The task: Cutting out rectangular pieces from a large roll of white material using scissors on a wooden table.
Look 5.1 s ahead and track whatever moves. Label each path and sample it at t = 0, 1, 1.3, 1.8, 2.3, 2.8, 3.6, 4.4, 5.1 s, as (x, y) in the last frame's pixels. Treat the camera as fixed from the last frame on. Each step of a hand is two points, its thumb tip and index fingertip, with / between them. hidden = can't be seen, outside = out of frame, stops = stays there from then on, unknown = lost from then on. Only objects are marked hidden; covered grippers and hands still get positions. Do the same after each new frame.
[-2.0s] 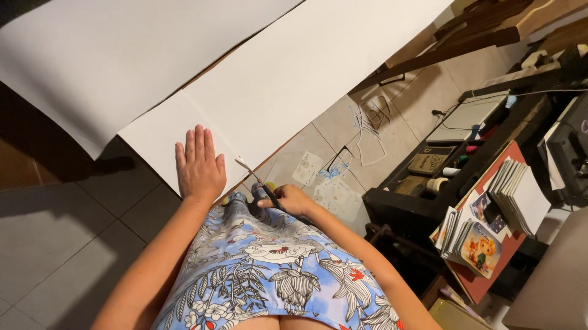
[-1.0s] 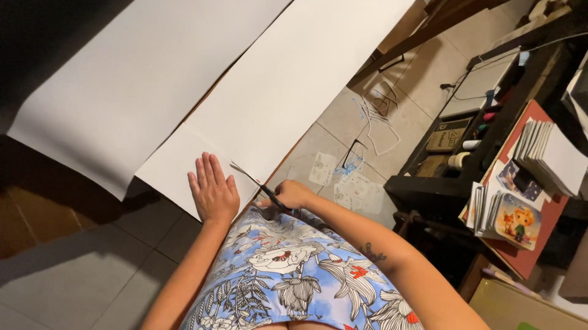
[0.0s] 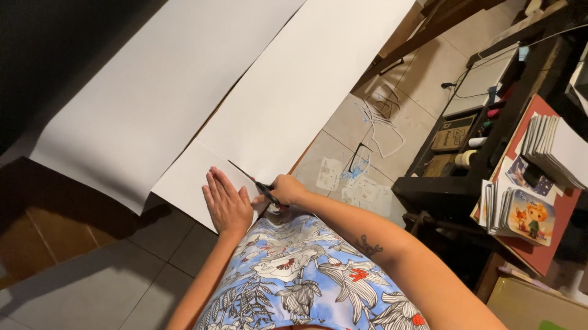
black-handled scissors: (258, 184) (237, 170) (233, 168) (223, 160) (219, 157) (229, 199) (251, 163) (293, 116) (284, 108)
long white paper strip: (289, 96) (281, 89) (284, 84) (297, 72) (297, 72) (297, 72) (297, 72) (338, 30) (357, 1)
white rectangular paper piece: hidden hidden hidden (200, 185) (202, 186) (206, 191) (143, 123) stops
left hand: (244, 188)/(218, 172) (241, 190)/(216, 174) (241, 190)/(217, 174) (244, 192)/(223, 179) (243, 194)/(229, 186) (214, 219)/(188, 216) (141, 140)/(114, 139) (220, 155)/(222, 153) (214, 165)/(224, 152)
right hand: (262, 196)/(272, 205) (240, 189)/(250, 190) (236, 183)/(246, 185) (226, 176)/(237, 178) (223, 170)/(238, 172) (257, 198)/(248, 186) (235, 173)/(245, 160) (296, 128)/(297, 121) (290, 121)/(291, 108)

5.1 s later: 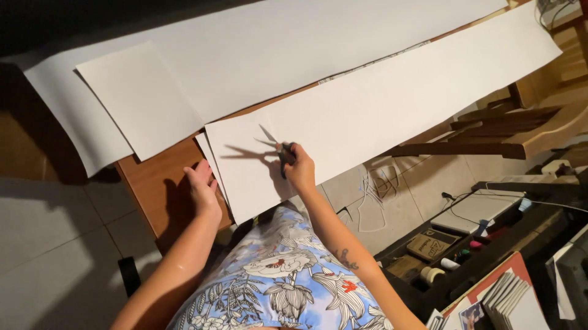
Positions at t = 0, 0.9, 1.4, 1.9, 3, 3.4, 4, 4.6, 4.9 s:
black-handled scissors: (280, 149) (271, 154) (270, 150) (322, 203) (299, 214) (296, 202) (295, 192) (288, 179) (285, 174)
long white paper strip: (377, 105) (370, 109) (369, 108) (378, 106) (370, 120) (366, 119) (368, 114) (366, 107) (369, 106)
left hand: (183, 170)/(203, 161) (187, 178)/(207, 171) (200, 170)/(211, 166) (269, 176)/(264, 154) (267, 176)/(262, 153) stops
right hand: (280, 164)/(287, 153) (270, 168)/(275, 158) (269, 162)/(276, 154) (311, 218)/(318, 218) (300, 226)/(305, 236) (290, 215)/(302, 225) (283, 204)/(297, 217) (279, 191)/(290, 200) (278, 184)/(288, 194)

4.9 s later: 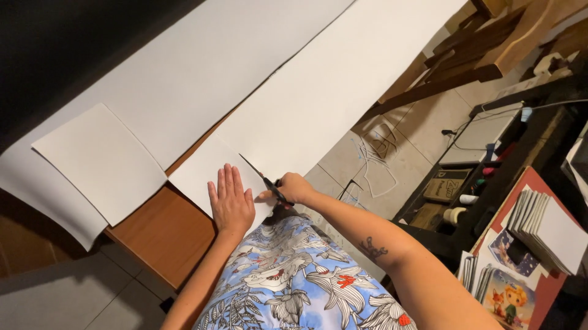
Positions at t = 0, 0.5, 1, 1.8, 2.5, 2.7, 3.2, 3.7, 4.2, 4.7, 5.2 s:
black-handled scissors: (266, 182) (257, 175) (249, 167) (240, 157) (234, 149) (244, 160) (192, 145) (146, 147) (315, 99) (286, 119) (278, 125)
long white paper strip: (317, 90) (322, 79) (327, 75) (352, 54) (352, 54) (352, 54) (352, 54) (352, 54) (350, 56) (358, 49) (367, 47)
white rectangular paper piece: hidden hidden hidden (221, 180) (225, 185) (227, 186) (148, 170) (123, 156) (108, 165) stops
left hand: (249, 189)/(235, 168) (248, 193)/(234, 168) (249, 192)/(233, 169) (252, 190)/(234, 172) (252, 188)/(235, 174) (227, 201)/(195, 200) (118, 199)/(81, 191) (92, 178)/(77, 177) (226, 151)/(225, 149) (215, 165)/(229, 154) (215, 165)/(229, 155)
right hand: (262, 195)/(277, 199) (257, 188)/(268, 195) (250, 181)/(259, 186) (241, 169)/(250, 176) (235, 166)/(251, 167) (255, 175)/(257, 170) (182, 161)/(192, 149) (148, 163)/(154, 143) (290, 121)/(300, 106) (287, 131)/(287, 120) (286, 135)/(285, 124)

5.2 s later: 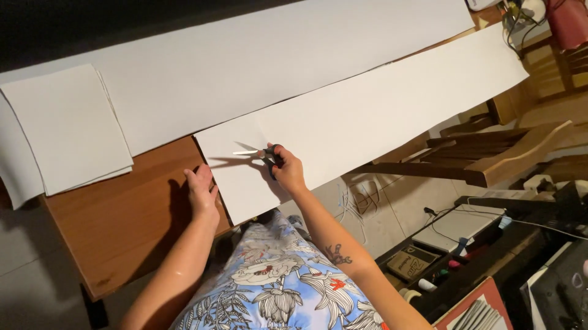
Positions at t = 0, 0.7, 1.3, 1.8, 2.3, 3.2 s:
black-handled scissors: (263, 154) (259, 155) (323, 232) (300, 214) (298, 216) (296, 208)
long white paper strip: (367, 117) (365, 117) (351, 119) (347, 126) stops
left hand: (181, 173)/(203, 165) (188, 170)/(199, 166) (271, 184)/(266, 159) stops
right hand: (266, 167)/(269, 155) (268, 167)/(270, 153) (313, 243)/(321, 251) (292, 230)/(303, 238) (290, 230)/(301, 238) (286, 221)/(302, 232)

